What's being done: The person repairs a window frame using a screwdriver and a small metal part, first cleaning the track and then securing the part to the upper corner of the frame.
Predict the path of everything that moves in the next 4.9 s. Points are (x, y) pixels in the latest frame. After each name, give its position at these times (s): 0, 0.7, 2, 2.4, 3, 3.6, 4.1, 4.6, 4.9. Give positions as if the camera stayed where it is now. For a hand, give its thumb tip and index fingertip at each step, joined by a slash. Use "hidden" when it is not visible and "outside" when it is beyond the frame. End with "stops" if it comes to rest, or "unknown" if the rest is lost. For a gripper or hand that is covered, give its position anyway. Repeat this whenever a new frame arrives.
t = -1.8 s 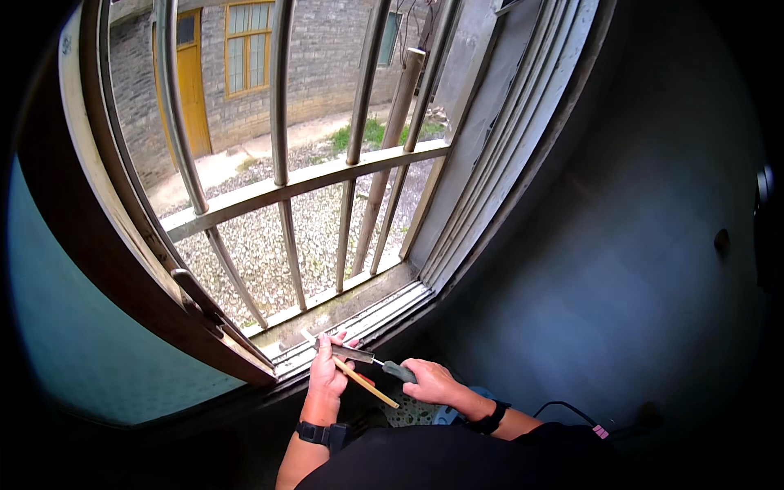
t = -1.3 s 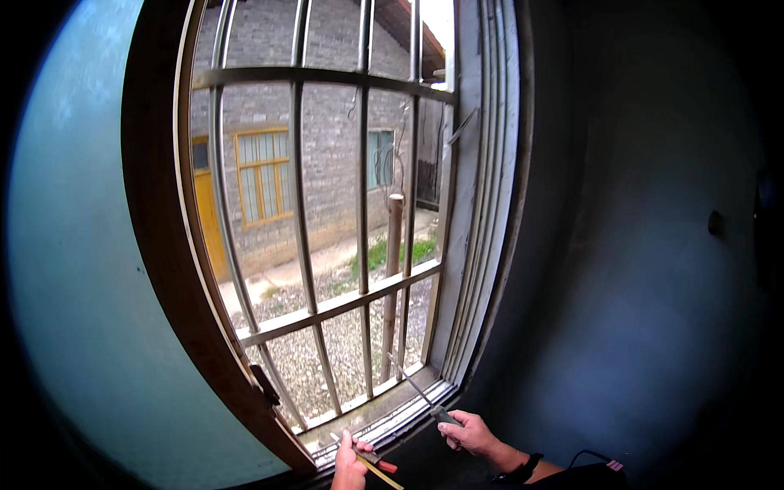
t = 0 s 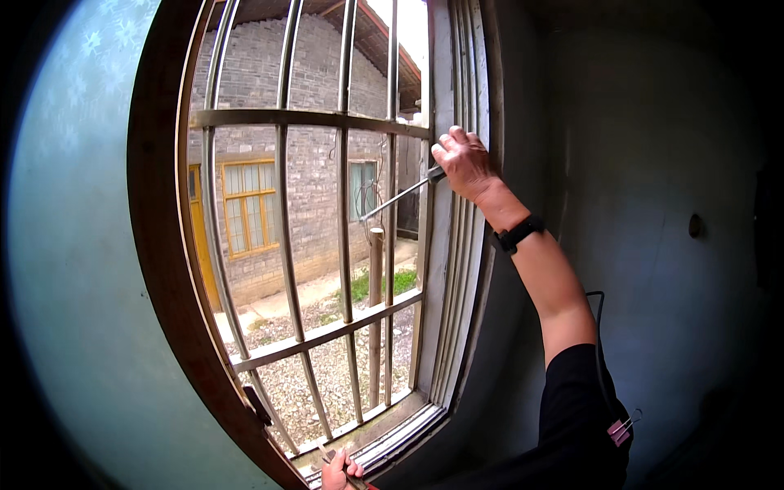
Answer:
long screwdriver with gray-green and yellow handle: (419, 185) (415, 215) (315, 277) (310, 293) (340, 268) (395, 387) (368, 477) (361, 485) (340, 462)
bunch of yellow pencil, metal piece and red-handled tool: (350, 478) (331, 462) outside outside outside outside outside outside outside
left hand: (345, 468)/(356, 473) (347, 458)/(354, 469) (337, 474)/(343, 483) (339, 476)/(345, 487) (354, 480)/(357, 489) outside (324, 489)/outside outside outside
right hand: (448, 161)/(444, 161) (429, 185)/(433, 189) (328, 300)/(327, 294) (335, 305)/(333, 300) (338, 288)/(346, 288) (397, 406)/(398, 404) (386, 486)/(382, 476) outside/(373, 483) (359, 476)/(350, 462)

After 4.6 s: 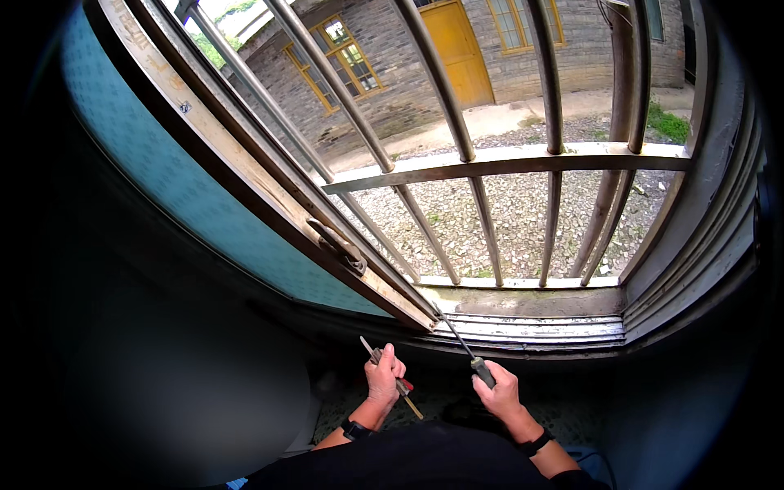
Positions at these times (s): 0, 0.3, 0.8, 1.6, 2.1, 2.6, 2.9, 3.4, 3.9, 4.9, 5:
long screwdriver with gray-green and yellow handle: (472, 356) (467, 324) (448, 273) (418, 249) (419, 263) (450, 330) (449, 346) (417, 292) (412, 289) (473, 337) (470, 351)
bunch of yellow pencil, metal piece and red-handled tool: (394, 380) (396, 382) (391, 386) (389, 389) (392, 389) (382, 380) (384, 376) (349, 364) (362, 363) (373, 403) (372, 406)
left hand: (389, 344)/(390, 366) (387, 347)/(389, 369) (379, 350)/(383, 371) (376, 353)/(379, 375) (382, 348)/(388, 355) (377, 347)/(383, 360) (377, 346)/(386, 354) (360, 357)/(372, 364) (370, 351)/(377, 359) (339, 389)/(351, 390) (337, 393)/(348, 394)
right hand: (476, 377)/(482, 363) (467, 351)/(476, 330) (451, 301)/(458, 271) (435, 280)/(441, 250) (421, 308)/(433, 269) (457, 364)/(466, 345) (444, 365)/(454, 354) (402, 311)/(425, 293) (398, 302)/(415, 287) (451, 349)/(458, 337) (454, 359)/(460, 348)

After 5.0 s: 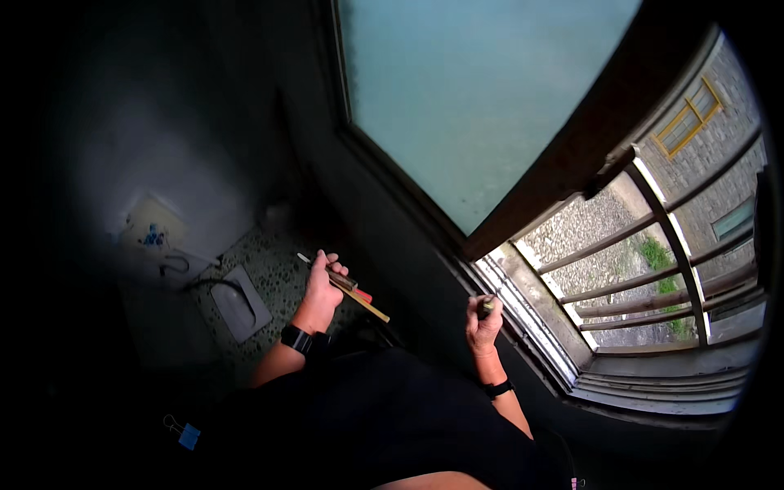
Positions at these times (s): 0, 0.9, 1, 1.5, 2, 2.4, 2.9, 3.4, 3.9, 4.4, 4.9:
long screwdriver with gray-green and yellow handle: (488, 306) (432, 288) (439, 290) (441, 289) (420, 256) (429, 259) (450, 269) (399, 210) (432, 251) (427, 244) (422, 239)
bunch of yellow pencil, metal piece and red-handled tool: (347, 285) (312, 303) (317, 302) (316, 316) (327, 323) stops
left hand: (320, 249)/(332, 258) (281, 275)/(291, 281) (285, 273)/(296, 280) (282, 289)/(293, 294) (298, 294)/(308, 300) (294, 294)/(305, 301) (293, 297)/(303, 302) stops
right hand: (469, 302)/(481, 297) (430, 306)/(440, 296) (436, 309)/(447, 295) (440, 308)/(448, 287) (422, 274)/(428, 251) (433, 277)/(437, 254) (460, 291)/(453, 271) (413, 232)/(403, 214) (443, 276)/(440, 252) (436, 262)/(433, 243) (432, 260)/(426, 242)

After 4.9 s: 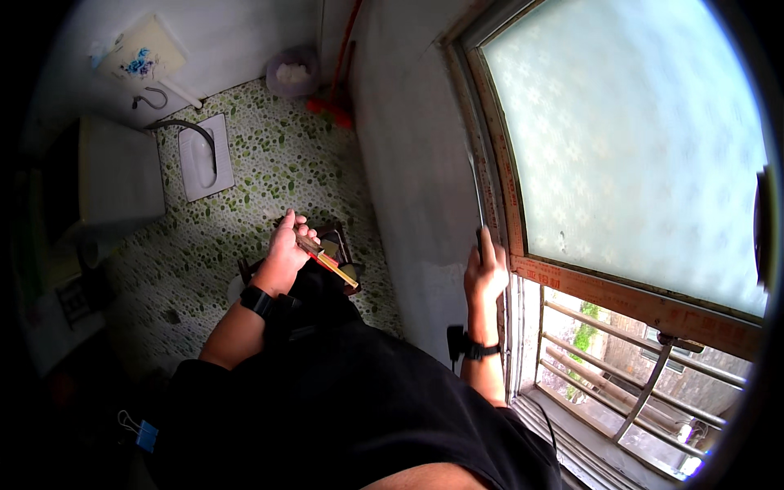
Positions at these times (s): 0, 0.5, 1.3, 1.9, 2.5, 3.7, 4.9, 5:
long screwdriver with gray-green and yellow handle: (481, 223) (471, 159) (474, 188) (458, 134) (455, 130) (382, 207) (301, 221) (302, 224)
bunch of yellow pencil, metal piece and red-handled tool: (318, 255) (321, 258) (311, 260) (310, 256) (311, 256) (361, 242) (312, 250) (314, 252)
left hand: (290, 209)/(300, 221) (289, 210)/(301, 222) (276, 218)/(288, 229) (274, 216)/(287, 227) (275, 216)/(287, 225) (362, 200)/(376, 205) (287, 203)/(302, 209) (289, 206)/(303, 212)
right hand: (478, 249)/(486, 230) (473, 186)/(476, 165) (467, 213)/(477, 192) (453, 158)/(463, 135) (450, 151)/(462, 131) (381, 233)/(392, 213) (440, 150)/(458, 125) (447, 192)/(469, 169)

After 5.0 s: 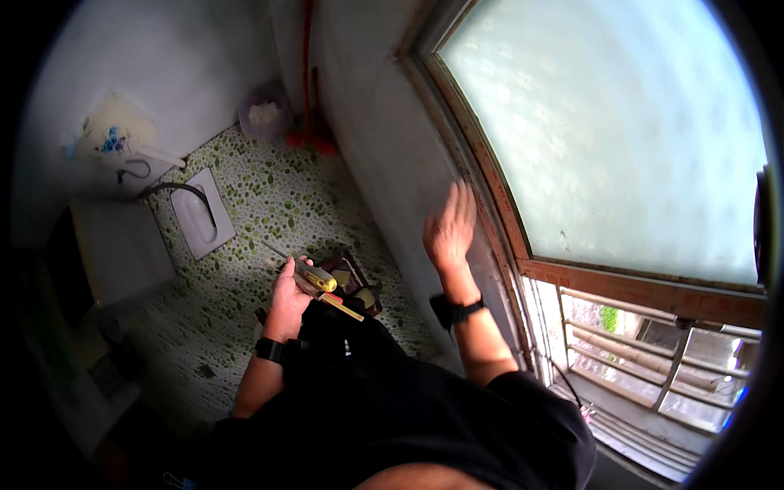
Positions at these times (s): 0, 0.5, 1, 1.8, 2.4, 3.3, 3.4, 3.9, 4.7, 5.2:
long screwdriver with gray-green and yellow handle: (305, 271) (303, 273) (299, 281) (289, 283) (292, 281) (298, 280) (298, 280) (293, 281) (316, 256) (353, 250)
bunch of yellow pencil, metal piece and red-handled tool: (322, 295) (324, 299) (317, 300) (311, 300) (313, 298) (317, 297) (317, 297) (312, 298) (323, 279) (349, 276)
left hand: (288, 256)/(303, 259) (284, 260)/(299, 261) (274, 269)/(288, 269) (265, 274)/(278, 271) (264, 273)/(278, 269) (271, 268)/(286, 267) (272, 269)/(288, 268) (270, 268)/(285, 270) (308, 232)/(320, 240) (350, 225)/(361, 238)
right hand: (439, 212)/(457, 185) (409, 151)/(426, 127) (421, 163)/(431, 135) (389, 102)/(392, 75) (392, 85)/(388, 65) (390, 89)/(384, 71) (378, 94)/(371, 76) (389, 85)/(388, 63) (456, 255)/(472, 233) (481, 332)/(501, 318)

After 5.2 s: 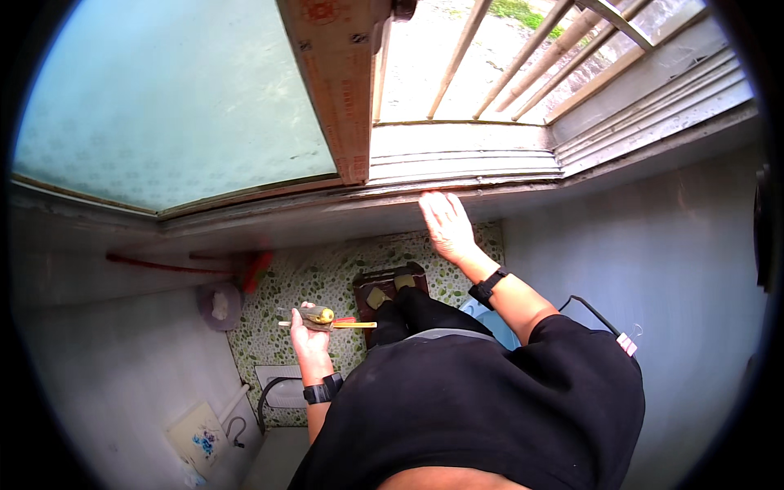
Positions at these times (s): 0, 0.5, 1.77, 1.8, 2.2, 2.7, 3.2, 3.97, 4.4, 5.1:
long screwdriver with gray-green and yellow handle: (312, 314) (321, 296) (348, 271) (348, 273) (348, 272) (352, 268) (352, 268) (353, 271) (358, 271) (438, 264)
bunch of yellow pencil, metal piece and red-handled tool: (333, 325) (340, 310) (365, 292) (364, 292) (364, 292) (368, 288) (368, 288) (369, 292) (374, 292) (443, 294)
left hand: (291, 308)/(303, 304) (301, 288)/(314, 286) (329, 258)/(344, 259) (329, 259)/(343, 260) (328, 259)/(344, 259) (333, 254)/(349, 256) (332, 254)/(349, 255) (332, 258)/(350, 259) (336, 257)/(354, 258) (427, 252)/(439, 257)
right hand: (436, 225)/(426, 201) (441, 228)/(434, 203) (506, 213)/(505, 193) (510, 211)/(511, 192) (530, 210)/(535, 192) (534, 198)/(546, 184) (542, 183)/(540, 185) (538, 189)/(543, 189) (538, 185)/(542, 185) (456, 281)/(447, 265)

